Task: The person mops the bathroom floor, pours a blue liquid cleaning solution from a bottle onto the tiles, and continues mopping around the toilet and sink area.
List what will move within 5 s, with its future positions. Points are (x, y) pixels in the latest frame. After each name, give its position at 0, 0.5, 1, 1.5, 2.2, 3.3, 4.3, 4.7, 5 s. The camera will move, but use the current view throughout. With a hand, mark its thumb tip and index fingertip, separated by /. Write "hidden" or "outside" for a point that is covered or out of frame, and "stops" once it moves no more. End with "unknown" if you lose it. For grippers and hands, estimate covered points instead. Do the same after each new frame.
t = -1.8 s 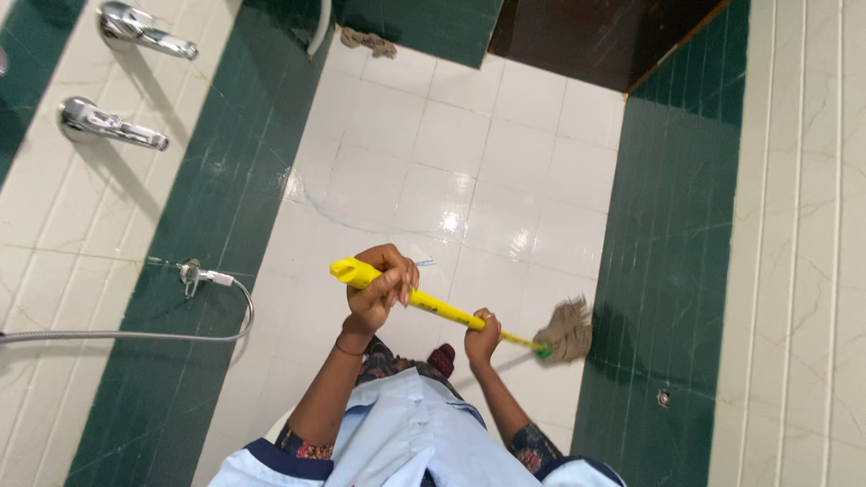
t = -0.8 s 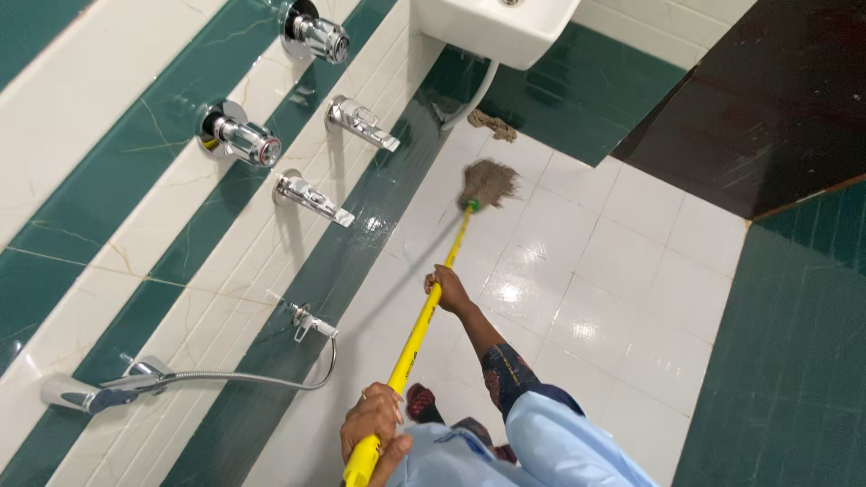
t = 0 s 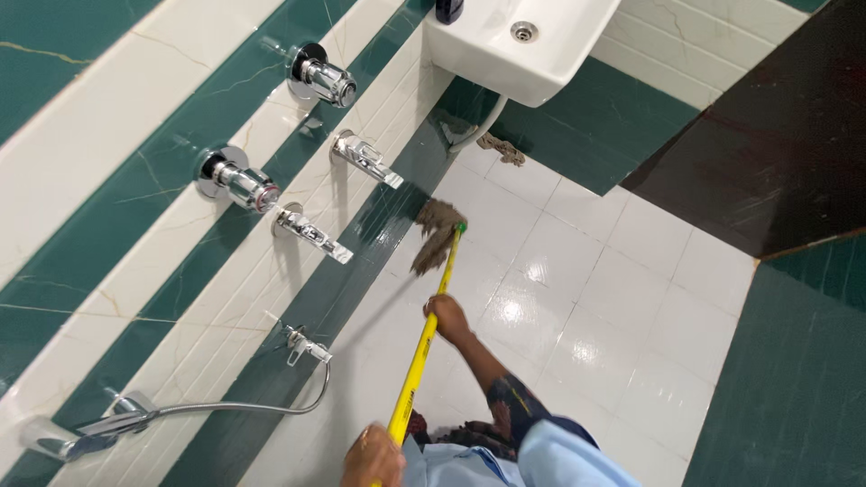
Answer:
string mop with yellow handle: (426, 338) (459, 225) (549, 228) (696, 262) (677, 264) (633, 248) (500, 162) (437, 161) (426, 184)
left hand: (383, 416)/(374, 428) (426, 261)/(418, 269) (532, 239)/(518, 244) (692, 272)/(674, 272) (745, 171)/(741, 172) (688, 278)/(661, 277) (499, 145)/(473, 151) (444, 168)/(417, 186) (419, 181)/(399, 198)
right hand: (423, 310)/(422, 308) (454, 228)/(452, 215) (539, 237)/(541, 225) (676, 266)/(678, 253) (627, 310)/(639, 295) (595, 245)/(595, 246) (491, 181)/(495, 181) (431, 178)/(433, 178) (419, 210)/(419, 208)

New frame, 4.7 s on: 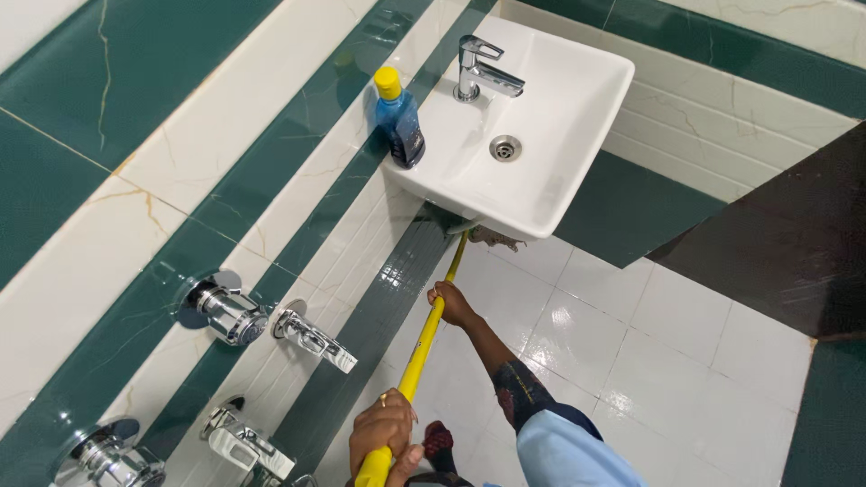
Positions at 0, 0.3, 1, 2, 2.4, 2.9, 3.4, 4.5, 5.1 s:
string mop with yellow handle: (432, 325) (418, 371) (524, 444) (463, 388) (389, 422) outside outside outside outside
left hand: (426, 443)/(395, 454) outside outside (384, 460)/(366, 469) outside outside outside outside outside
right hand: (432, 300)/(434, 302) (420, 346)/(419, 345) (543, 417)/(534, 407) (486, 353)/(489, 354) (410, 362)/(410, 364) outside outside (510, 445)/(509, 449) (439, 458)/(441, 455)

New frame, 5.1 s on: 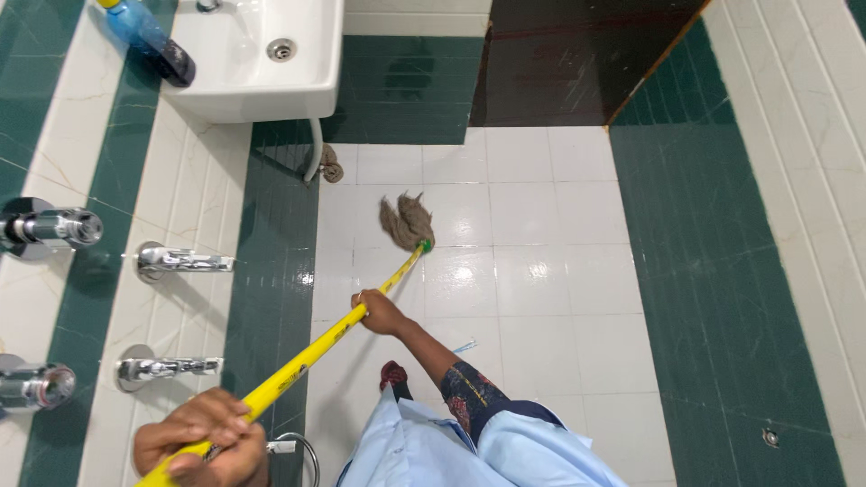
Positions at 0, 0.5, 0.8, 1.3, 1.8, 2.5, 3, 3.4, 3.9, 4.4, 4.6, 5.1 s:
string mop with yellow handle: (344, 325) (471, 340) (555, 366) (564, 427) (422, 364) (323, 387) (460, 406) (543, 407) (398, 356) (351, 326) (323, 354) (353, 440)
left hand: (190, 446)/(194, 425) (388, 400)/(386, 400) (509, 359)/(499, 368) (545, 373)/(527, 378) (281, 394)/(282, 397) outside (337, 459)/(340, 455) (488, 412)/(479, 419) (284, 433)/(286, 435) (328, 452)/(311, 464) outside outside
right hand: (359, 312)/(358, 308) (470, 322)/(471, 319) (541, 354)/(548, 351) (564, 431)/(564, 425) (442, 354)/(438, 353) (344, 362)/(338, 359) (467, 387)/(469, 381) (547, 384)/(548, 381) (423, 332)/(422, 333) (364, 298)/(358, 299) (334, 328)/(330, 329) (363, 409)/(356, 407)

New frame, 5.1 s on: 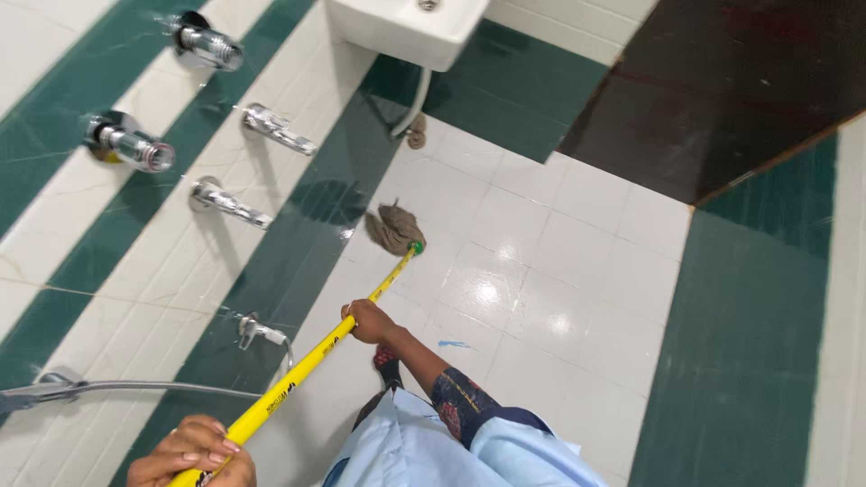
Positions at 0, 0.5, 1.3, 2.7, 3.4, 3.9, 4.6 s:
string mop with yellow handle: (336, 335) (477, 365) (387, 415) outside (375, 486) outside outside
left hand: (202, 459)/(193, 442) (404, 433)/(405, 407) (245, 480)/(250, 478) outside outside outside outside
right hand: (351, 326)/(347, 321) (477, 350)/(480, 343) (424, 389)/(418, 387) (473, 478)/(474, 467) (420, 443)/(411, 438) (321, 416)/(322, 420) (353, 476)/(353, 469)

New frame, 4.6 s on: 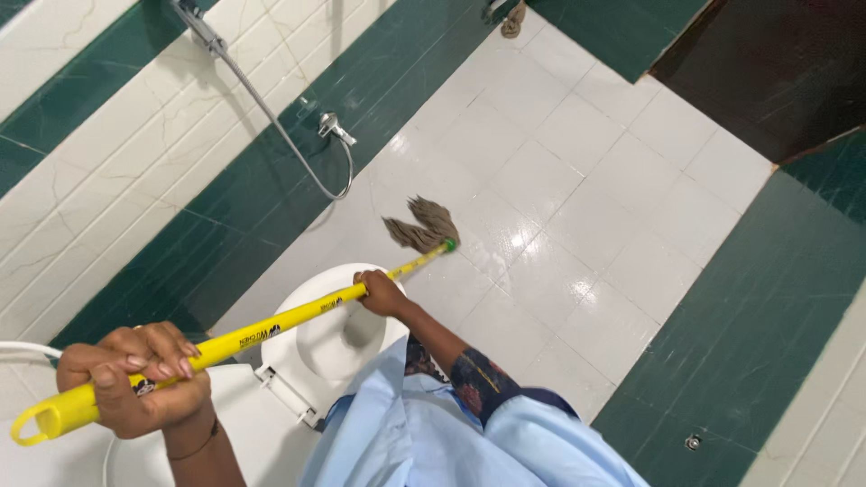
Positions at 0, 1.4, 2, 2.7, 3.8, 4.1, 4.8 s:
string mop with yellow handle: (338, 298) (334, 285) (324, 275) (531, 311) (378, 179) (353, 170) (395, 203)
left hand: (103, 357)/(133, 363) (122, 361)/(138, 376) (112, 357)/(134, 361) (507, 258)/(498, 267) (244, 206)/(244, 217) (280, 243)/(260, 251) (269, 196)/(277, 196)
right hand: (355, 294)/(356, 287) (370, 275)/(362, 275) (346, 268)/(341, 264) (515, 312)/(521, 309) (396, 191)/(392, 192) (364, 177)/(362, 175) (407, 225)/(396, 216)

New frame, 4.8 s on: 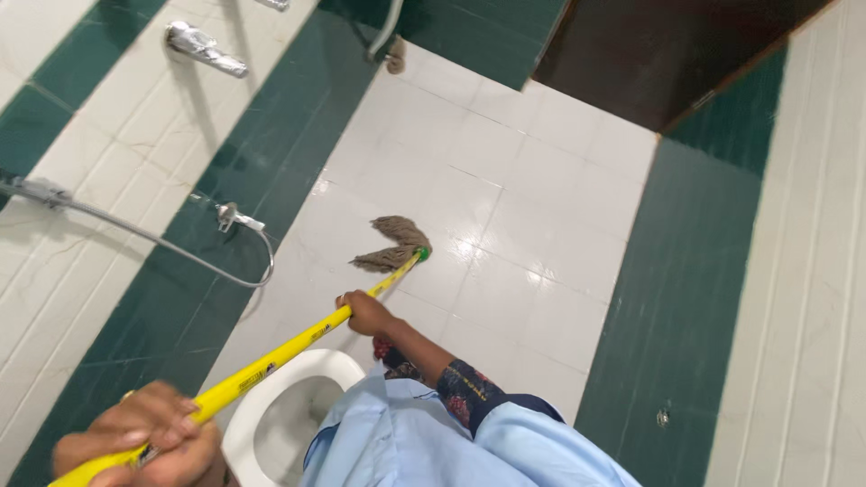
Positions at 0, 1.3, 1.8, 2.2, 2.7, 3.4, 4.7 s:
string mop with yellow handle: (325, 326) (563, 338) (557, 176) (589, 107) (615, 86) (575, 256) outside
left hand: (147, 443)/(167, 418) (644, 245)/(638, 260) (573, 30)/(563, 41) (597, 42)/(574, 43) outside (614, 170)/(607, 173) outside
right hand: (353, 319)/(339, 313) (525, 367)/(532, 364) (537, 228)/(538, 219) (576, 143)/(576, 140) (577, 136)/(588, 133) (550, 288)/(561, 297) (602, 32)/(609, 27)

